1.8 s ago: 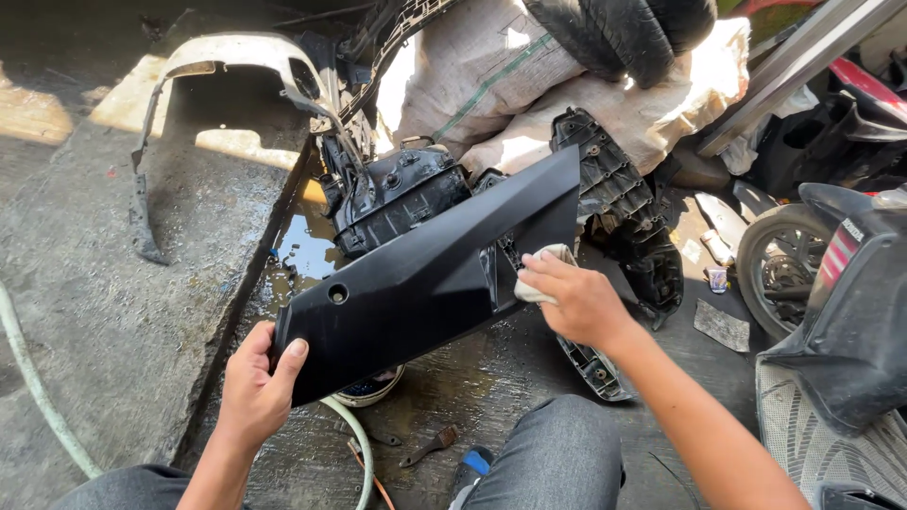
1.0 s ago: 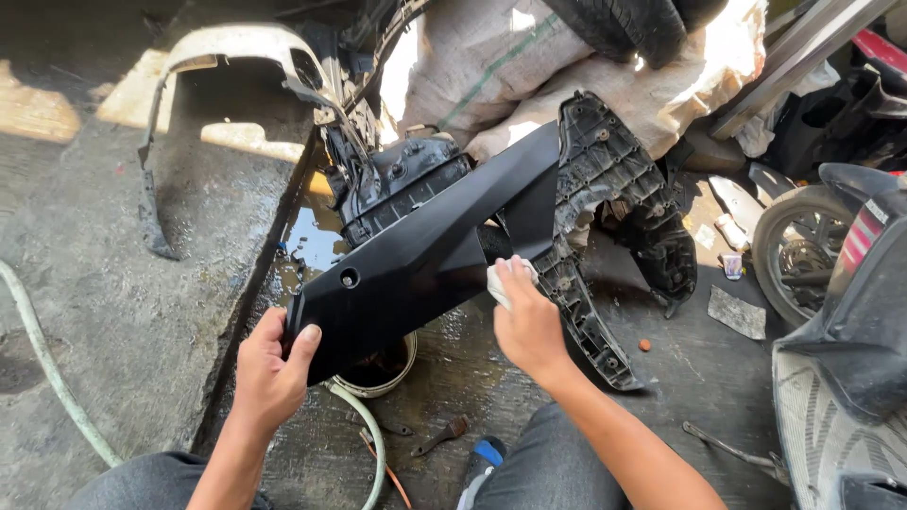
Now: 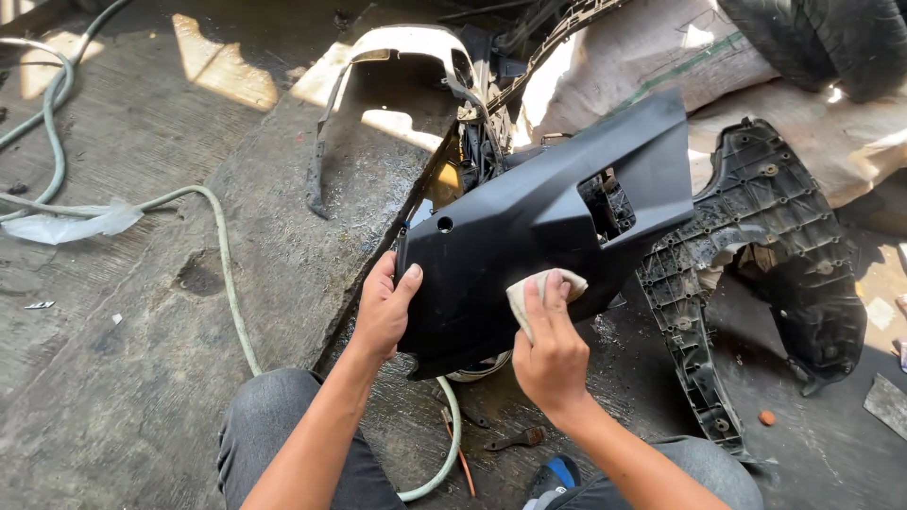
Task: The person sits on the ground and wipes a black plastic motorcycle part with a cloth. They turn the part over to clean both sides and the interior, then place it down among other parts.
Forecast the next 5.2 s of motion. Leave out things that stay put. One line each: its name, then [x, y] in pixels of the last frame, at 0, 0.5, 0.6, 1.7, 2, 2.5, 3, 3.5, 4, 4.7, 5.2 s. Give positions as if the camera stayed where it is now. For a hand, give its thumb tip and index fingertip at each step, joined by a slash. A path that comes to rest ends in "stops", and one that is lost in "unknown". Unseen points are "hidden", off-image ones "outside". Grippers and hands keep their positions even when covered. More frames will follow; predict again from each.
black plastic motorcycle fairing: [536, 238] [520, 227] [510, 239] [516, 282] [500, 284] [483, 287] [477, 284] [457, 282] [457, 282] [483, 281] [481, 281]
beige wiping cloth: [541, 293] [602, 202] [559, 205] [714, 256] [655, 257] [606, 289] [617, 281] [506, 250] [494, 264] [424, 328] [406, 354]
left hand: [417, 259]/[421, 263] [432, 265]/[431, 272] [434, 264]/[433, 273] [548, 402]/[548, 379] [564, 401]/[565, 391] [548, 396]/[547, 394] [562, 398]/[558, 378] [474, 231]/[500, 224] [447, 216]/[479, 225] [381, 298]/[380, 292] [377, 299]/[380, 291]
right hand: [531, 321]/[527, 279] [601, 220]/[603, 180] [559, 233]/[555, 201] [758, 242]/[717, 209] [678, 241]/[644, 226] [621, 272]/[601, 273] [634, 258]/[633, 261] [508, 278]/[498, 248] [488, 281]/[506, 240] [426, 336]/[415, 306] [423, 369]/[391, 347]

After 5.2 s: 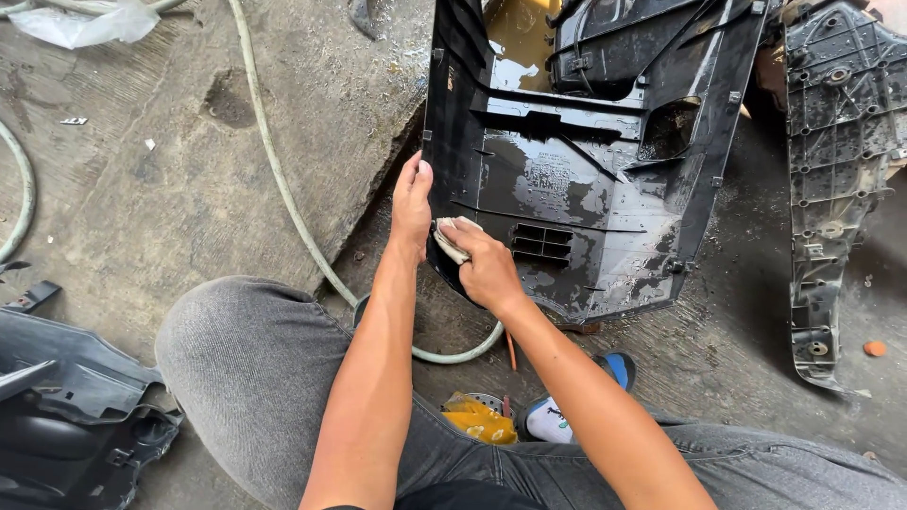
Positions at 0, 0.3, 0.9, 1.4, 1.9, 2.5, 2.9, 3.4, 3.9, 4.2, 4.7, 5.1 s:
black plastic motorcycle fairing: [567, 163] [565, 169] [565, 169] [559, 165] [548, 162] [546, 158] [550, 161] [555, 157] [553, 153] [565, 152] [561, 156] [562, 161]
beige wiping cloth: [453, 238] [461, 272] [471, 285] [469, 287] [483, 221] [473, 218] [460, 231] [483, 216] [480, 261] [510, 228] stops
left hand: [422, 165]/[427, 152] [423, 168]/[425, 157] [432, 167]/[428, 151] [429, 162]/[427, 147] [432, 163]/[428, 146] [432, 161]/[431, 144] [433, 161]/[432, 143] [436, 160]/[434, 140] [432, 158]/[431, 139] [450, 152]/[421, 132] [495, 231]/[498, 211] [501, 219]/[504, 208]
right hand: [473, 257]/[437, 228] [488, 280]/[452, 267] [497, 287]/[458, 280] [488, 298]/[460, 283] [492, 238]/[488, 205] [482, 227]/[469, 206] [473, 243]/[451, 215] [493, 235]/[484, 207] [493, 279]/[481, 256] [499, 239]/[515, 213] [539, 250]/[540, 210] [538, 252]/[540, 217]

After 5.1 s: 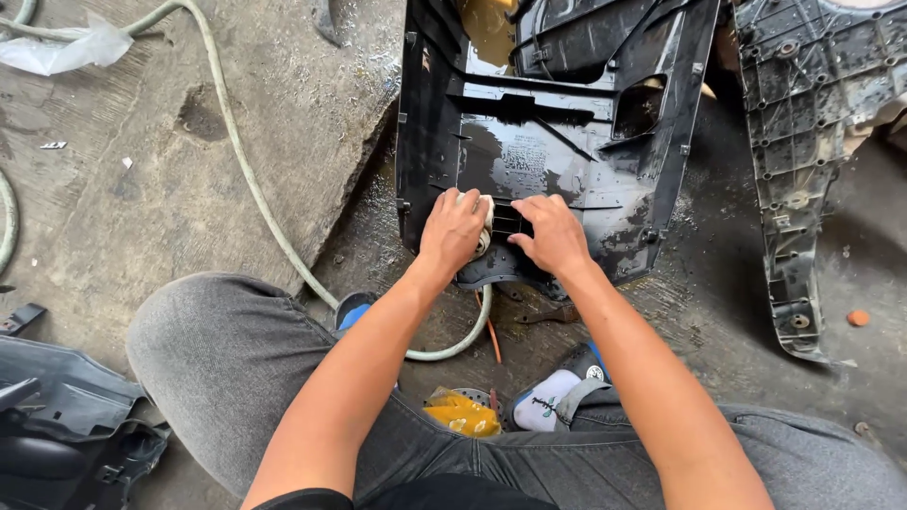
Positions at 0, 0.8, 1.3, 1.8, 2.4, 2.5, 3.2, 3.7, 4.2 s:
beige wiping cloth: [483, 224] [484, 256] [481, 234] [504, 253] [485, 281] [498, 281] [510, 252] [489, 269] [512, 268]
left hand: [478, 211]/[481, 200] [472, 267]/[472, 269] [460, 241]/[476, 225] [431, 227]/[403, 231] [441, 255]/[418, 242] [442, 254]/[419, 241] [458, 264]/[453, 267] [457, 265]/[452, 269] [453, 255]/[447, 262]
right hand: [516, 240]/[515, 205] [514, 241]/[514, 205] [511, 210]/[514, 185] [494, 269]/[495, 222] [495, 292]/[481, 277] [508, 291]/[498, 276] [517, 274]/[501, 259] [507, 283]/[487, 268] [519, 278]/[502, 270]

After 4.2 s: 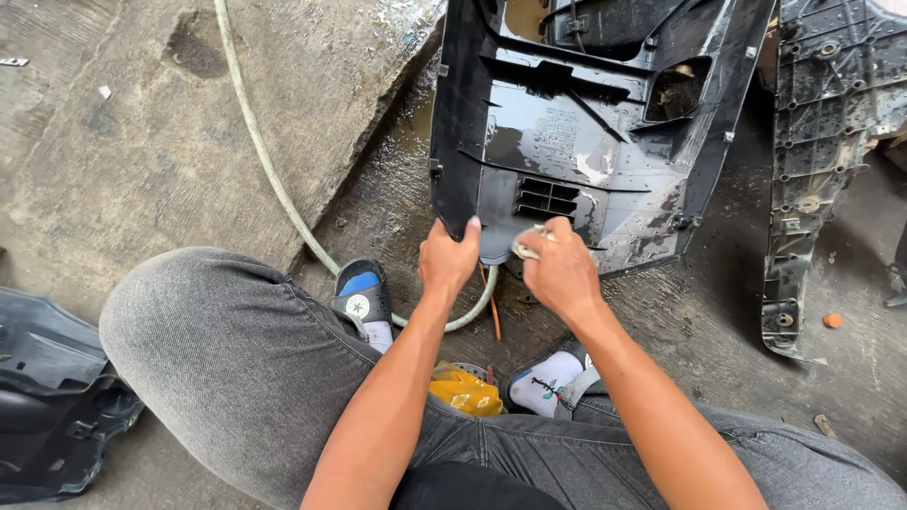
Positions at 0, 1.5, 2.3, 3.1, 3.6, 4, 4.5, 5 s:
beige wiping cloth: [530, 244] [495, 225] [500, 230] [550, 230] [620, 217] [584, 210] [582, 237] [601, 193]
left hand: [470, 224]/[460, 231] [454, 222]/[453, 231] [456, 224]/[453, 235] [457, 224]/[456, 234] [458, 217]/[425, 212] [538, 212]/[555, 176] [545, 217]/[549, 184] [550, 198]/[550, 190]
right hand: [537, 255]/[519, 245] [505, 245]/[488, 231] [502, 253]/[483, 234] [558, 247]/[547, 224] [622, 234]/[607, 210] [579, 236]/[570, 216] [563, 249]/[561, 238] [608, 217]/[592, 191]

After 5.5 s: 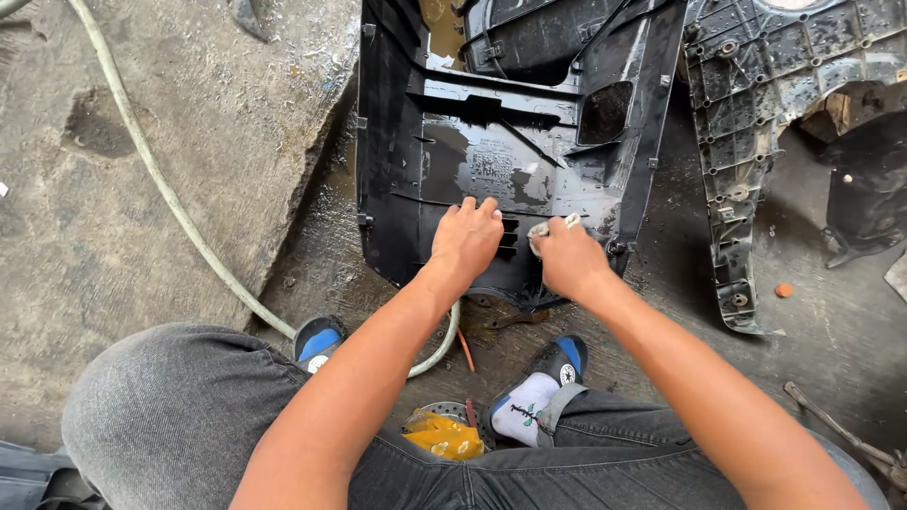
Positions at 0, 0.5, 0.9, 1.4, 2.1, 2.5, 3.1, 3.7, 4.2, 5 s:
beige wiping cloth: [547, 231] [550, 229] [538, 267] [502, 291] [532, 272] [539, 282] [517, 299] [520, 313] [523, 307] [496, 307]
left hand: [489, 233]/[488, 220] [488, 245]/[486, 224] stops
right hand: [554, 254]/[541, 242] [548, 250]/[544, 236] [538, 289]/[535, 291] [511, 308]/[490, 292] [548, 290]/[520, 276] [541, 307]/[545, 307] [538, 304]/[517, 277] [508, 324]/[499, 305] [513, 313]/[505, 292] [518, 325]/[497, 297]

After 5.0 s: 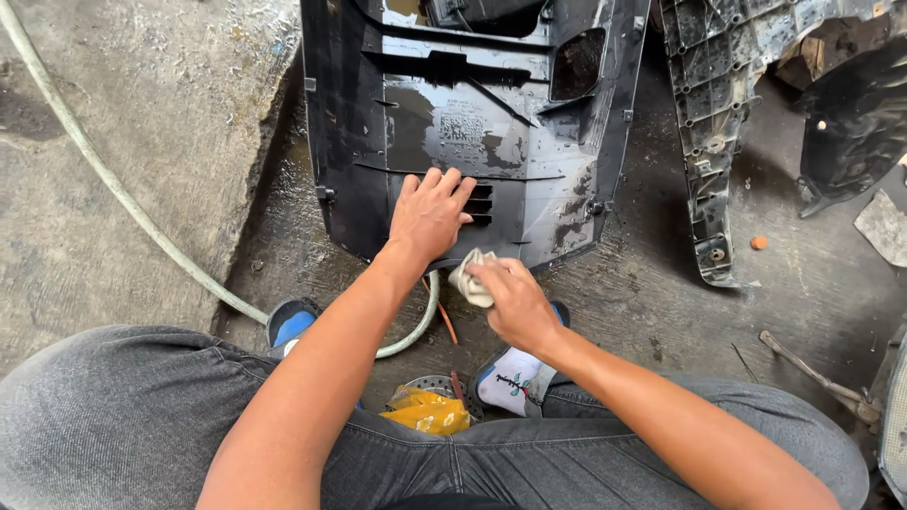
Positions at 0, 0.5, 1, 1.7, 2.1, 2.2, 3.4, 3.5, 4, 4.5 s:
black plastic motorcycle fairing: [465, 113] [463, 116] [467, 115] [447, 122] [458, 120] [460, 121] [484, 101] [480, 103] [469, 98] [464, 110]
beige wiping cloth: [473, 276] [499, 243] [498, 250] [515, 196] [504, 223] [530, 171] [418, 160] [426, 157] [390, 150] [371, 155]
left hand: [467, 217]/[467, 181] [465, 217]/[467, 180] [465, 218]/[467, 180] [463, 216]/[464, 181] [462, 221]/[464, 188] [459, 222]/[462, 188] [486, 262]/[465, 187] [485, 262]/[465, 187] [459, 254]/[466, 205] [455, 249]/[464, 206]
right hand: [497, 293]/[473, 266] [520, 252]/[500, 236] [523, 255]/[508, 232] [530, 216]/[532, 193] [516, 241]/[515, 207] [528, 201]/[531, 154] [437, 168]/[418, 163] [453, 163]/[422, 162] [384, 162]/[365, 128] [392, 170]/[369, 162]

